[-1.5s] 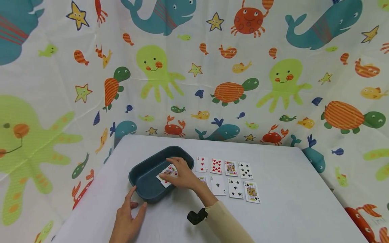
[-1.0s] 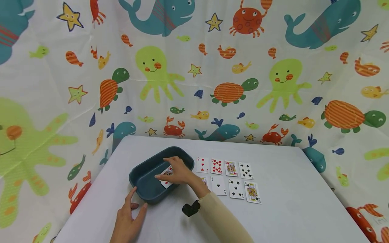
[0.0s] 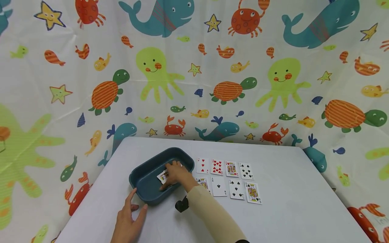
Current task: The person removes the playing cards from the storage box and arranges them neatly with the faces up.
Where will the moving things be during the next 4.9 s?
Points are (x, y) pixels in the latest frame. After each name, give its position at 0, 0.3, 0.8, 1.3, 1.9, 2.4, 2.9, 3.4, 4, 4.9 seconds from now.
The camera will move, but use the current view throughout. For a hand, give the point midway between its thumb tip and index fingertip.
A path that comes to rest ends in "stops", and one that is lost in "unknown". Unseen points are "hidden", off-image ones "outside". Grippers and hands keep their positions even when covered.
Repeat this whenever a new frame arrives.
diamond face card: (166, 176) (165, 177) (164, 177) (162, 175) (159, 172) (160, 171) (168, 176) (183, 193) (197, 210) (203, 216)
right hand: (159, 178) (159, 178) (157, 178) (155, 176) (151, 173) (152, 171) (160, 177) (175, 195) (190, 213) (197, 221)

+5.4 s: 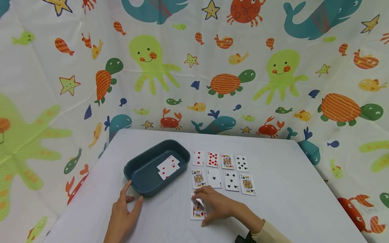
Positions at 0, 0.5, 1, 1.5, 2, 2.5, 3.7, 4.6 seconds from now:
four of diamonds card: (169, 170) (169, 170) (169, 170) (169, 170) (169, 170) (169, 170) (164, 171) (161, 172)
right hand: (193, 213) (191, 208) (188, 193) (182, 184) (170, 176) (159, 167) (155, 170) (154, 172)

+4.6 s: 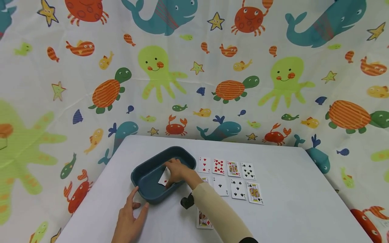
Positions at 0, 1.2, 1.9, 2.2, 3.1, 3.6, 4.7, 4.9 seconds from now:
four of diamonds card: (167, 178) (166, 177) (166, 176) (164, 175) (163, 174) (162, 173) (187, 192) (196, 198)
right hand: (160, 178) (160, 177) (159, 177) (158, 176) (155, 175) (153, 173) (178, 193) (186, 198)

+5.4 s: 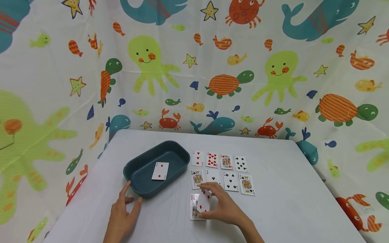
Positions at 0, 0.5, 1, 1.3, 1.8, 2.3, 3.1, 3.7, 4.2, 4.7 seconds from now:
four of diamonds card: (204, 202) (213, 203) stops
right hand: (195, 201) (205, 207) (206, 209) (206, 209) (200, 204) (186, 195) (172, 181) (155, 169) (150, 166) (148, 169)

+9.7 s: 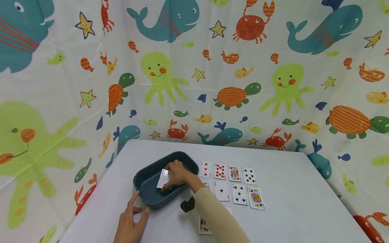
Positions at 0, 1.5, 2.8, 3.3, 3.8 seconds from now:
two of diamonds card: (164, 179) (187, 203) (239, 219) stops
right hand: (161, 180) (181, 202) (233, 222) stops

